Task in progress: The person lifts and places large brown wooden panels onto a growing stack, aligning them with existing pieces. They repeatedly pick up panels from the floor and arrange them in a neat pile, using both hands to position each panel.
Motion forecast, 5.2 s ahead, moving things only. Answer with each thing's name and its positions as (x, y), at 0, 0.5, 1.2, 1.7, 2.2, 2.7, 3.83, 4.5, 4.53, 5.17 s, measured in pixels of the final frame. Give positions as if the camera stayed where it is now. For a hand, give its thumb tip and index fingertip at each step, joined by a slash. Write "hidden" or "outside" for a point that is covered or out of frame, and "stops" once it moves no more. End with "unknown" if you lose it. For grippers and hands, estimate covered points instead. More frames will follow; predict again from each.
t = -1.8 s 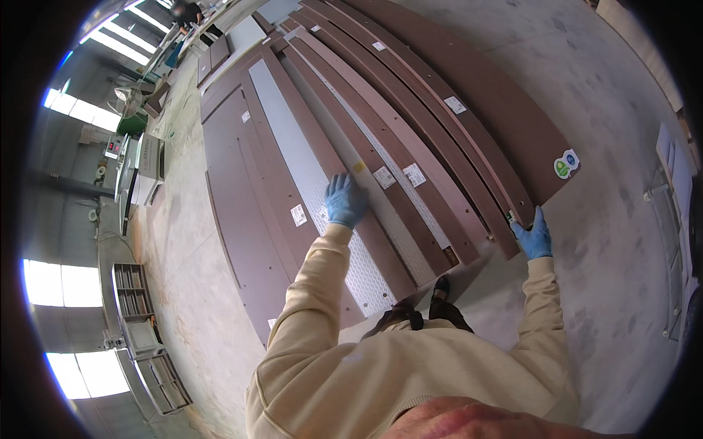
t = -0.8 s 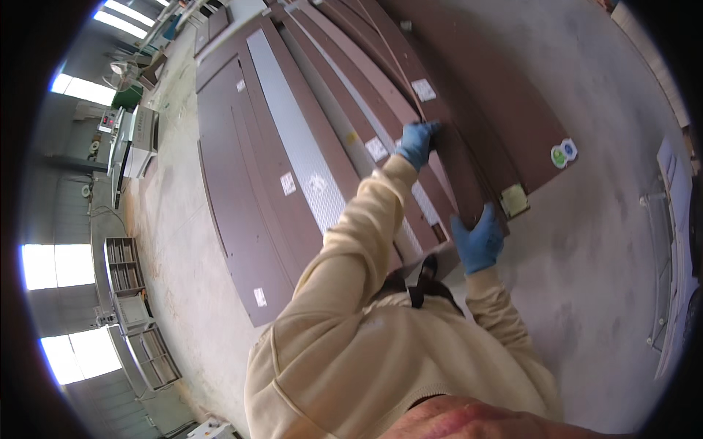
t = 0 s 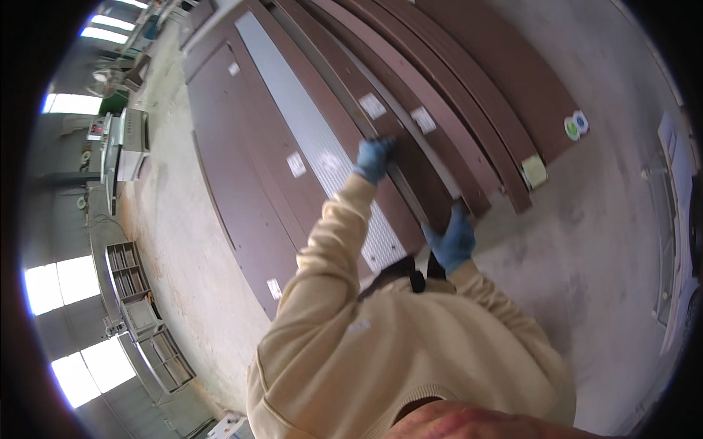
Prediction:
narrow brown strip with white label: (370, 103) (357, 99) (352, 104) (375, 139) (374, 134) (361, 110) (288, 141) stops
plain narrow brown strip: (320, 97) (320, 97) (320, 97) (320, 97) (320, 97) (320, 97) (320, 97) (323, 95) (324, 95) (389, 59)
left hand: (395, 145)/(395, 136) (387, 142)/(390, 144) (394, 139)/(382, 110) (393, 143)/(381, 112) (393, 141)/(383, 112) (358, 106)/(362, 106) (293, 148)/(295, 153) (357, 130)/(347, 125) (355, 128)/(341, 122) (414, 92)/(422, 92)
right hand: (424, 225)/(454, 201) (425, 228)/(453, 202) (423, 235)/(446, 206) (451, 237)/(455, 222) (446, 230)/(434, 237) (443, 240)/(436, 239) (415, 237)/(440, 232) (420, 235)/(427, 239) (422, 234)/(428, 237) (503, 209)/(503, 203)

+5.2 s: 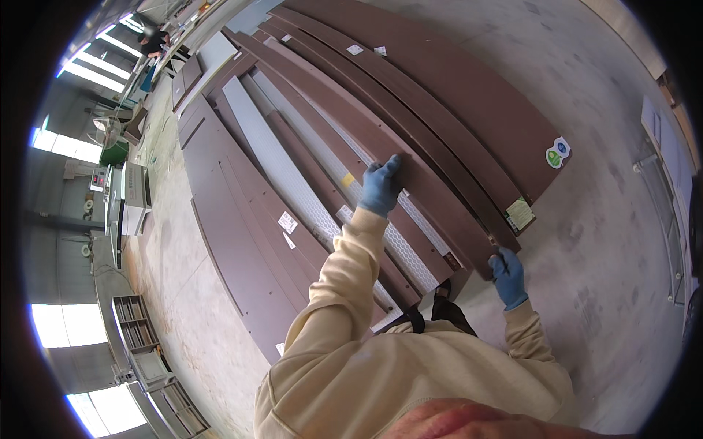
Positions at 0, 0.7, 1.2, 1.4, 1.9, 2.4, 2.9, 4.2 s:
plain narrow brown strip: (366, 126) (456, 105) (461, 100) stops
brown plank with green label: (431, 110) (431, 110) (431, 110) (434, 110) (422, 106) (373, 122) (322, 147) (343, 212)
left hand: (393, 158)/(402, 156) (480, 130)/(480, 134) (459, 143)/(461, 143) (454, 154)/(456, 154) (429, 128)/(431, 130) (392, 149)/(399, 146) (360, 184)/(366, 181) (356, 218)/(334, 193)
right hand: (492, 257)/(493, 250) (547, 226)/(546, 220) (539, 231)/(547, 230) (515, 230)/(514, 235) (520, 228)/(513, 227) (467, 270)/(464, 267) (444, 292)/(440, 289) (413, 304)/(413, 309)

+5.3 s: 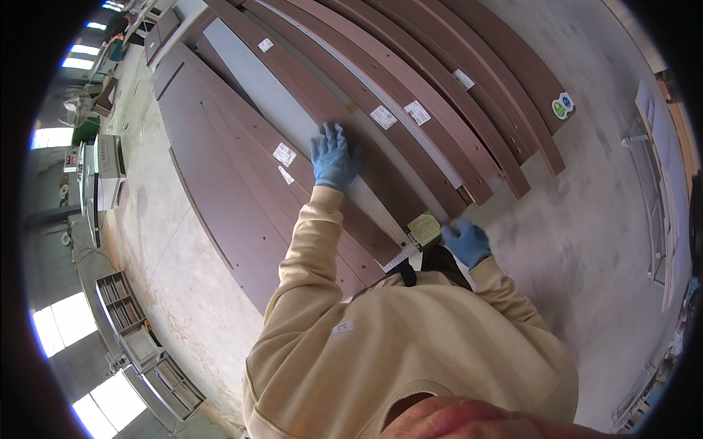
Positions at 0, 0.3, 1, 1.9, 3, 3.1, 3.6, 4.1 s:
plain narrow brown strip: (498, 71) (498, 71) (444, 44) (348, 70) (373, 125) (372, 126) (385, 135) (337, 77)
brown plank with green label: (322, 108) (324, 99) (350, 119) stops
left hand: (359, 148)/(337, 125) (358, 149)/(333, 126) (443, 73)/(436, 77) (376, 110)/(377, 109) (392, 137)/(374, 110) (395, 137)/(377, 108) (400, 136)/(387, 108) (396, 133)/(385, 106)
right hand: (442, 231)/(450, 229) (497, 176)/(511, 165) (511, 167)/(530, 147) (436, 202)/(456, 170) (460, 210)/(468, 212) (463, 217)/(471, 225) (452, 216)/(446, 223) (465, 210)/(470, 213)

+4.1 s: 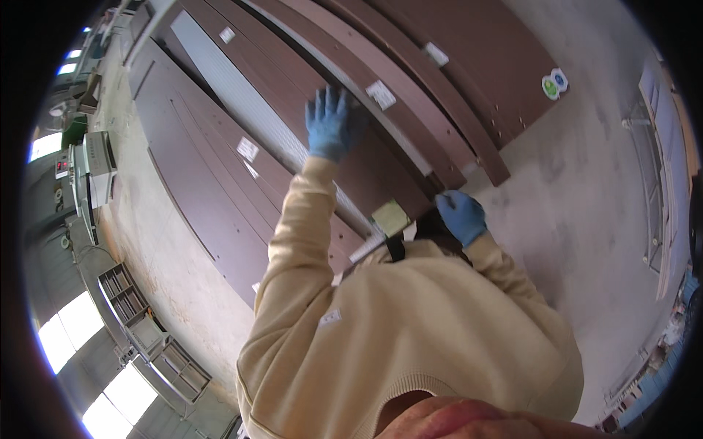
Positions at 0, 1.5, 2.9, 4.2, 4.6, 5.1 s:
plain narrow brown strip: (434, 79) (311, 69) (304, 62) (175, 169) (188, 208) (225, 267)
left hand: (361, 116)/(347, 89) (355, 93)/(355, 99) (341, 85)/(350, 100) (259, 149)/(265, 151) (267, 165)/(275, 161) (292, 194)/(298, 190)
right hand: (438, 196)/(444, 199) (432, 207)/(442, 174) (419, 207)/(434, 173) (373, 232)/(374, 197) (386, 243)/(385, 209) (417, 258)/(414, 226)

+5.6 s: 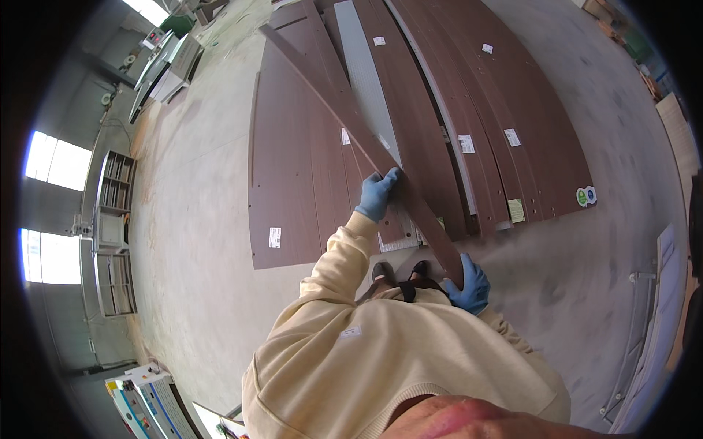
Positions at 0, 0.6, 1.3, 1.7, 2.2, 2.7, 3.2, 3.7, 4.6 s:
narrow brown strip with white label: (343, 99) (343, 99) (343, 113) (345, 105) (388, 111) (423, 113) (428, 121) stops
plain narrow brown strip: (362, 134) (374, 119) (331, 90) stops
left hand: (394, 172)/(397, 174) (417, 162)/(416, 167) (363, 156)/(360, 157) (369, 137)/(377, 138) (407, 149)/(410, 151) (437, 151)/(435, 161) (401, 184)/(401, 187) (343, 271)/(344, 260) (239, 289)/(244, 281)
right hand: (446, 282)/(464, 253) (433, 268)/(455, 247) (379, 232)/(399, 207) (382, 233)/(400, 206) (412, 249)/(433, 226) (446, 242)/(466, 221) (450, 234)/(468, 211) (346, 248)/(342, 224) (272, 269)/(262, 251)

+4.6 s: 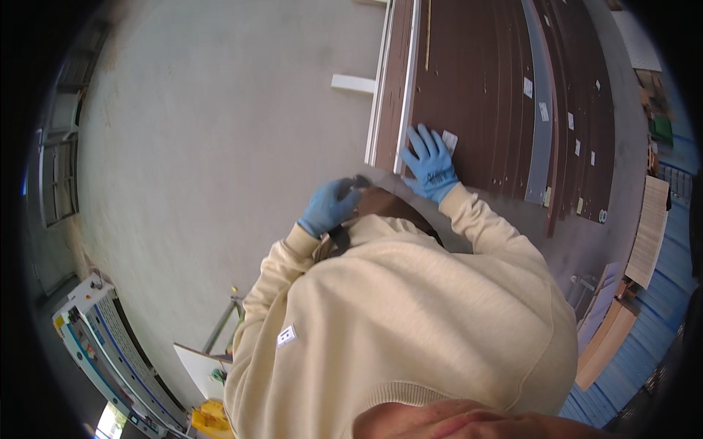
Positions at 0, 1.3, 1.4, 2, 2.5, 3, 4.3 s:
left hand: (359, 197)/(353, 184) outside outside outside outside outside unknown
right hand: (406, 177)/(403, 151) outside outside outside outside outside outside

